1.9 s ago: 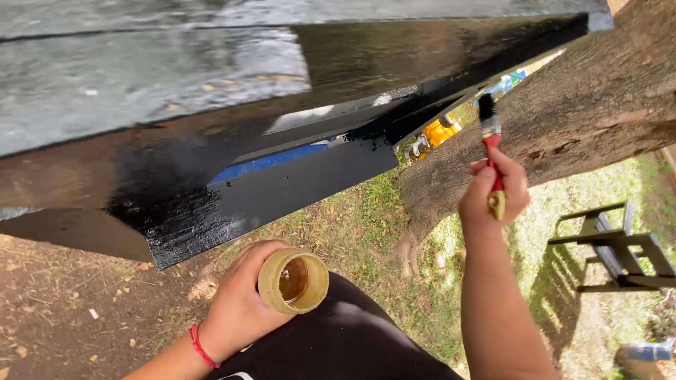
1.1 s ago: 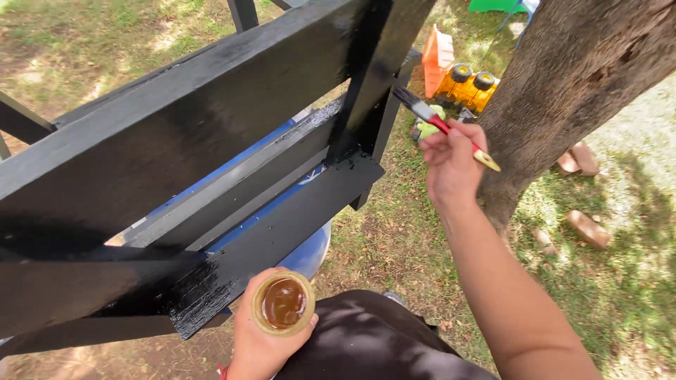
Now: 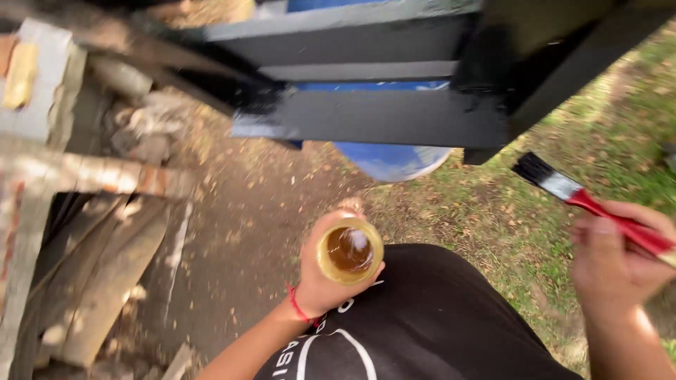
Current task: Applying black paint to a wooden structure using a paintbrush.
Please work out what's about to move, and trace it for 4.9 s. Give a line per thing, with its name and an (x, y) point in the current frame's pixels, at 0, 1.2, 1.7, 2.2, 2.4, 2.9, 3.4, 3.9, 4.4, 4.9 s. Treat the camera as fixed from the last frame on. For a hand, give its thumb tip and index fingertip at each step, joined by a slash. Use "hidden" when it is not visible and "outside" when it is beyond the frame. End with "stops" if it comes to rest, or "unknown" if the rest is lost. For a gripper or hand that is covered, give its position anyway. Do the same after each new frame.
red-handled paintbrush: (597, 209) (459, 262) (239, 219) (308, 211) (294, 210) (282, 117) (267, 76) (323, 67) (326, 52) (303, 54)
glass jar of amber liquid: (350, 249) (273, 200) (263, 202) (271, 195) (272, 190) (253, 174) (201, 170) (194, 167) (202, 171) (207, 170)
left hand: (383, 267)/(352, 217) (285, 215)/(274, 173) (274, 210)/(263, 168) (279, 200)/(267, 163) (278, 194)/(267, 159) (262, 182)/(246, 146) (212, 180)/(204, 145) (205, 180)/(201, 147) (209, 184)/(213, 152) (214, 187)/(216, 152)
right hand: (600, 213)/(606, 205) (489, 265)/(470, 260) (235, 221)/(242, 205) (313, 212)/(330, 193) (305, 207)/(315, 198) (277, 117)/(297, 120) (263, 77)/(276, 88) (333, 65)/(318, 80) (331, 61)/(322, 54) (307, 53)/(295, 56)

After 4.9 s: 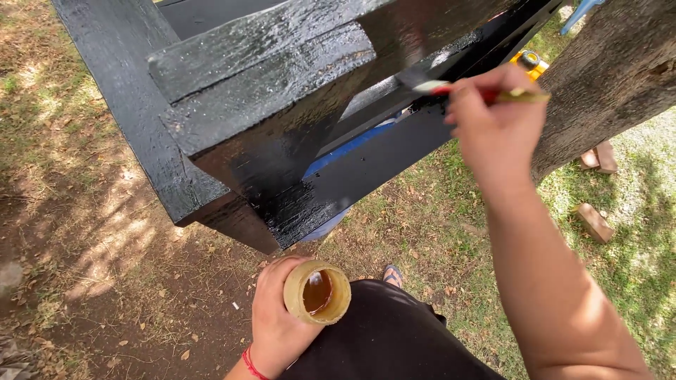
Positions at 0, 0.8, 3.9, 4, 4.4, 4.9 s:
red-handled paintbrush: (456, 90) (508, 55) hidden (439, 303) (443, 285) (443, 243)
glass jar of amber liquid: (316, 291) (322, 288) (376, 267) (377, 267) (382, 260) (372, 249)
left hand: (336, 300)/(314, 264) (339, 304)/(318, 261) (367, 252)/(346, 239) (370, 251)/(348, 240) (376, 249)/(353, 232) (371, 241)/(346, 220)
right hand: (450, 91)/(451, 95) (510, 56)/(515, 69) unknown

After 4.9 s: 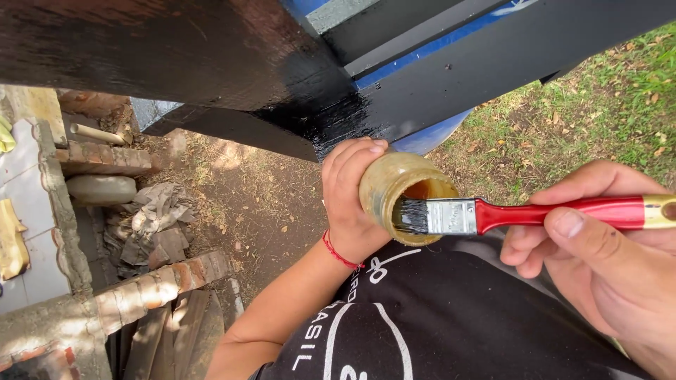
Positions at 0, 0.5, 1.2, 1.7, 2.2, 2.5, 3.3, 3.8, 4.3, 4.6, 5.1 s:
red-handled paintbrush: (507, 215) (536, 156) (530, 8) (635, 4) (514, 32) outside (551, 35) (504, 42) (391, 98) (500, 46) (399, 111)
glass jar of amber liquid: (407, 196) (387, 176) (346, 192) (332, 206) (330, 214) (335, 218) (332, 216) (326, 232) (311, 248) (320, 245) (312, 250)
left hand: (411, 185)/(380, 153) (411, 179)/(372, 146) (380, 199)/(331, 163) (367, 209)/(321, 175) (368, 218)/(320, 184) (374, 220)/(327, 189) (369, 221)/(322, 188) (358, 231)/(313, 205) (344, 243)/(296, 223) (348, 244)/(303, 219) (351, 247)/(303, 221)
right hand: (559, 220)/(541, 198) (585, 150)/(568, 149) (558, 4)/(548, 19) (619, 38)/(616, 10) (515, 69)/(510, 51) (634, 8)/outside (560, 67)/(544, 80) (502, 77)/(496, 61) (399, 117)/(387, 111) (500, 77)/(498, 59) (405, 128)/(393, 131)

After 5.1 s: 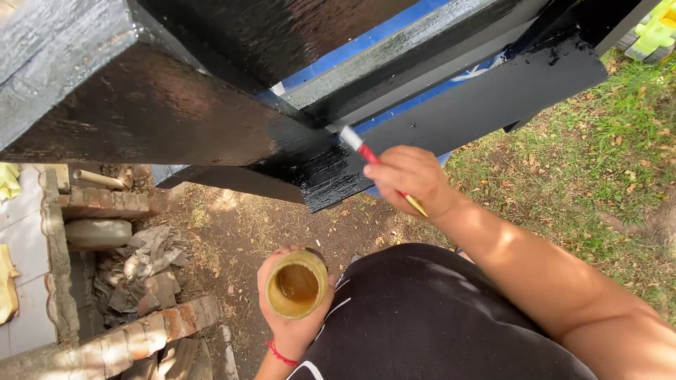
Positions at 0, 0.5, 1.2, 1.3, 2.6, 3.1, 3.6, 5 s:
red-handled paintbrush: (371, 157) (469, 122) (411, 192) (410, 196) (407, 122) (435, 94) (396, 156) (562, 66)
glass jar of amber liquid: (297, 283) (303, 279) (311, 269) (310, 271) (303, 275) (306, 274) (302, 273) (306, 263)
left hand: (334, 279)/(289, 256) (337, 275)/(300, 251) (343, 267)/(307, 241) (343, 270)/(306, 242) (337, 276)/(297, 245) (338, 276)/(302, 244) (334, 275)/(299, 243) (341, 269)/(303, 231)
right hand: (378, 171)/(366, 173) (465, 158)/(463, 138) (457, 228)/(399, 206) (453, 229)/(398, 207) (426, 152)/(403, 120) (446, 123)/(429, 90) (400, 169)/(392, 159) (550, 84)/(544, 69)

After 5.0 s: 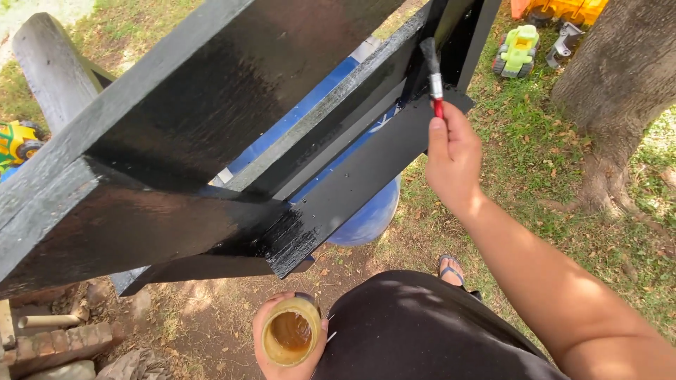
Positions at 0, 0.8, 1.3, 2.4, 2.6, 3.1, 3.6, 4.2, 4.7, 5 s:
red-handled paintbrush: (438, 107) (423, 81) (416, 124) (431, 99) (403, 99) (421, 97) (395, 116) (424, 105) (333, 214) (430, 94)
glass jar of amber liquid: (292, 330) (291, 323) (290, 322) (294, 316) (295, 318) (297, 323) (288, 338) (297, 336) stops
left hand: (327, 325)/(281, 299) (327, 318)/(283, 293) (324, 318)/(278, 292) (330, 311)/(284, 285) (332, 314)/(287, 285) (334, 320)/(292, 289) (326, 331)/(282, 304) (332, 334)/(292, 304) stops
right hand: (436, 120)/(428, 111) (427, 91)/(422, 112) (421, 134)/(405, 129) (436, 110)/(421, 103) (404, 111)/(395, 99) (423, 104)/(409, 110) (397, 124)/(396, 140) (425, 116)/(413, 116) (339, 223)/(342, 234) (431, 106)/(417, 104)

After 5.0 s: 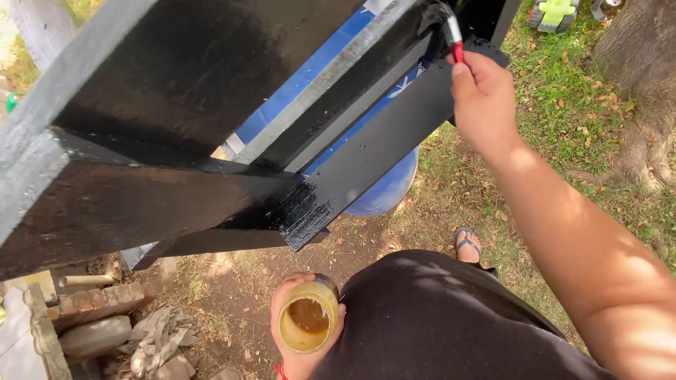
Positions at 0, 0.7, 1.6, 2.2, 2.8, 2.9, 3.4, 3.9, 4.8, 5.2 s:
red-handled paintbrush: (457, 52) (423, 132) (363, 135) (325, 178) (458, 75) (464, 71) (444, 60) (450, 60) (425, 89) (416, 92)
glass jar of amber liquid: (308, 315) (266, 336) (228, 351) (224, 344) (232, 337) (234, 334) (265, 321) (291, 317) (304, 333) (310, 329)
left hand: (343, 311)/(302, 282) (300, 334)/(265, 304) (263, 353)/(232, 321) (258, 349)/(226, 316) (266, 341)/(231, 306) (269, 340)/(233, 303) (300, 321)/(257, 290) (326, 315)/(289, 288) (339, 332)/(300, 301) (346, 328)/(306, 298)
right hand: (458, 66)/(442, 64) (428, 149)/(412, 146) (367, 147)/(358, 146) (334, 193)/(328, 171) (457, 90)/(449, 80) (463, 87)/(456, 74) (442, 70)/(428, 71) (453, 72)/(439, 72) (430, 95)/(434, 112) (422, 96)/(434, 114)

